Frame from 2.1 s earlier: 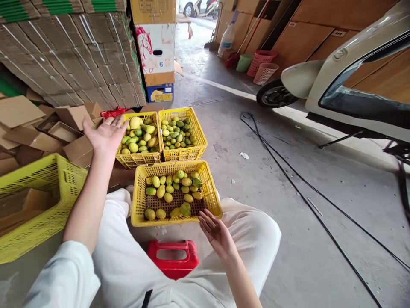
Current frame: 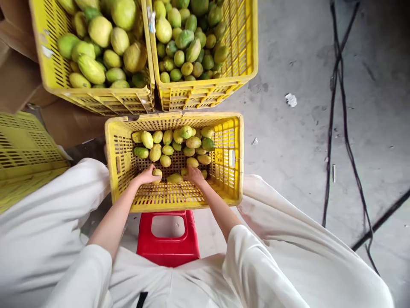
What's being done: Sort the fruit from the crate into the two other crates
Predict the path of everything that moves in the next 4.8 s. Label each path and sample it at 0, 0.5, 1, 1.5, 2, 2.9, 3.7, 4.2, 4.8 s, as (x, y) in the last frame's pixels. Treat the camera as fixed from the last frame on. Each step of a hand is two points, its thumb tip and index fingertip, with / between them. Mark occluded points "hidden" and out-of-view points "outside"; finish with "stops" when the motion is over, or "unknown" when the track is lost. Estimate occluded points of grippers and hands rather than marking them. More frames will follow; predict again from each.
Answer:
round yellow lemon: (156, 175) (127, 162) (136, 172) (170, 167) (146, 157) (108, 162) (118, 165) (130, 171) (129, 160)
greenish-yellow lemon: (186, 172) (188, 189) (233, 188) (252, 169) (236, 159) (240, 171) (229, 171) (220, 179) (230, 174)
left hand: (161, 178)/(157, 171) (122, 159)/(132, 151) (123, 166)/(142, 155) (169, 168)/(169, 148) (128, 153)/(152, 138) (82, 153)/(108, 148) (96, 149)/(119, 149) (121, 159)/(138, 151) (104, 143)/(132, 143)
right hand: (182, 172)/(183, 169) (194, 200)/(186, 175) (248, 182)/(222, 171) (266, 184)/(252, 149) (264, 162)/(236, 139) (243, 168)/(234, 154) (247, 178)/(235, 155) (231, 174)/(220, 164) (249, 162)/(236, 157)

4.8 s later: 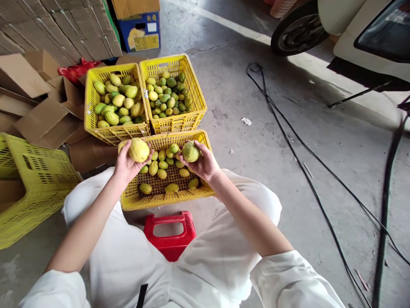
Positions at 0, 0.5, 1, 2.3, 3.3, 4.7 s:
round yellow lemon: (139, 150) (138, 153) (139, 155) (136, 150) (142, 155) (151, 155)
greenish-yellow lemon: (190, 151) (192, 150) (192, 149) (192, 143) (188, 153) (191, 142)
left hand: (130, 137)/(141, 140) (131, 139)/(143, 142) (135, 141)/(143, 144) (126, 141)/(137, 138) (136, 144)/(144, 143) (142, 147)/(149, 147)
right hand: (193, 140)/(190, 141) (191, 141)/(190, 140) (192, 141)/(188, 139) (199, 144)/(192, 133) (190, 147)/(183, 143) (200, 138)/(192, 134)

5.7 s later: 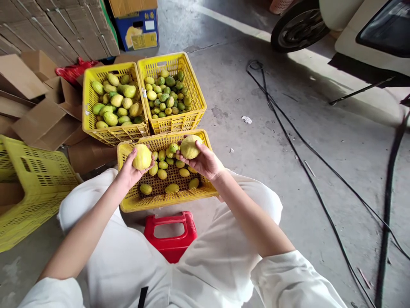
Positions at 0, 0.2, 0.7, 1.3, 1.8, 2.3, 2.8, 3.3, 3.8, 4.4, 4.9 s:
round yellow lemon: (142, 157) (137, 151) (138, 155) (137, 155) (138, 159) (138, 160) (140, 153) (139, 151) (148, 163) (135, 158) (138, 158)
greenish-yellow lemon: (190, 147) (189, 142) (197, 149) (195, 149) (190, 148) (190, 154) (188, 146) (188, 146) (187, 153) (189, 155) (192, 146)
left hand: (137, 146)/(145, 147) (126, 144)/(137, 142) (128, 145)/(140, 143) (128, 145)/(138, 143) (133, 144)/(143, 148) (134, 145)/(143, 147) (131, 144)/(140, 145) (129, 146)/(138, 141) (145, 153)/(147, 153) (131, 144)/(141, 149) (133, 145)/(140, 148)
right hand: (192, 141)/(187, 137) (199, 138)/(191, 131) (200, 133)/(191, 137) (198, 135)/(191, 137) (192, 138)/(187, 138) (189, 142)/(183, 141) (192, 139)/(186, 137) (194, 140)/(184, 138) (185, 143)/(184, 144) (187, 142)/(184, 144) (192, 138)/(190, 138)

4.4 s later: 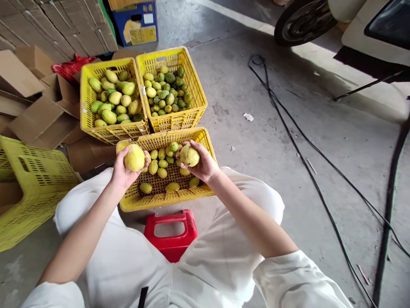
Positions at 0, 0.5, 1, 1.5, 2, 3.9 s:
round yellow lemon: (134, 157) (137, 158) (137, 157) (135, 163) (136, 169) (131, 145)
greenish-yellow lemon: (190, 155) (193, 145) (189, 146) (192, 151) (195, 158) (175, 86)
left hand: (130, 144)/(140, 148) (132, 145)/(139, 148) (128, 144)/(139, 144) (128, 147)/(138, 148) (139, 153)/(144, 158) (101, 140)/(119, 134)
right hand: (188, 141)/(185, 143) (193, 137)/(190, 137) (196, 138)/(189, 135) (196, 135)/(186, 138) (192, 137)/(189, 146) (188, 146)/(186, 143)

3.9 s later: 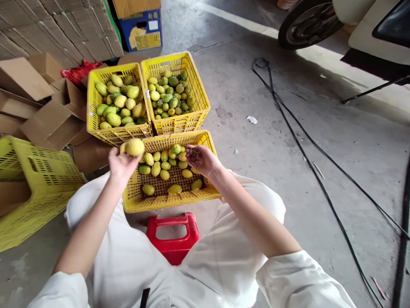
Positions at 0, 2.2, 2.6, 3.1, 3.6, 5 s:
round yellow lemon: (134, 147) (121, 120) stops
smooth pale yellow lemon: (187, 174) (184, 177) (184, 159) (187, 158) (190, 149) (195, 137)
left hand: (106, 142)/(123, 136) (155, 159)/(150, 156) (150, 153)/(152, 150) (150, 146)/(156, 150) (145, 139)/(157, 147) (135, 140)/(148, 136)
right hand: (190, 149)/(188, 146) (181, 180)/(183, 172) (191, 157)/(182, 151) (192, 149)/(183, 146) (194, 139)/(186, 140) (209, 133)/(196, 129)

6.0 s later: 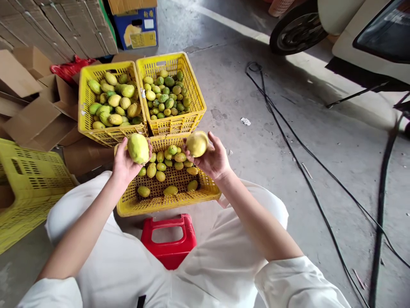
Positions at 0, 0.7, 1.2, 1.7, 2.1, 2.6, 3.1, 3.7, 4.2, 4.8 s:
large oblong yellow-green lemon: (138, 148) (139, 149) (146, 154) (144, 156) (144, 154) (147, 152) (146, 161) (144, 161) (148, 152) (148, 151)
smooth pale yellow lemon: (197, 144) (195, 138) (191, 144) (188, 149) (190, 150) (189, 141) (187, 145) (189, 143) (185, 148) (184, 147)
left hand: (127, 136)/(139, 135) (128, 139)/(140, 135) (136, 141)/(146, 142) (138, 142)/(149, 144) (142, 144)/(148, 143) (141, 147)/(144, 142) (142, 142)/(149, 147) (143, 145)/(154, 148) (138, 143)/(148, 141) (141, 144)/(147, 140)
right hand: (207, 131)/(194, 134) (207, 132)/(192, 130) (199, 132)/(186, 132) (192, 136)/(184, 137) (187, 140)/(183, 141) (192, 135)/(188, 133) (195, 139)/(183, 133) (198, 138)/(184, 133) (194, 141)/(183, 138) (192, 140)/(185, 138)

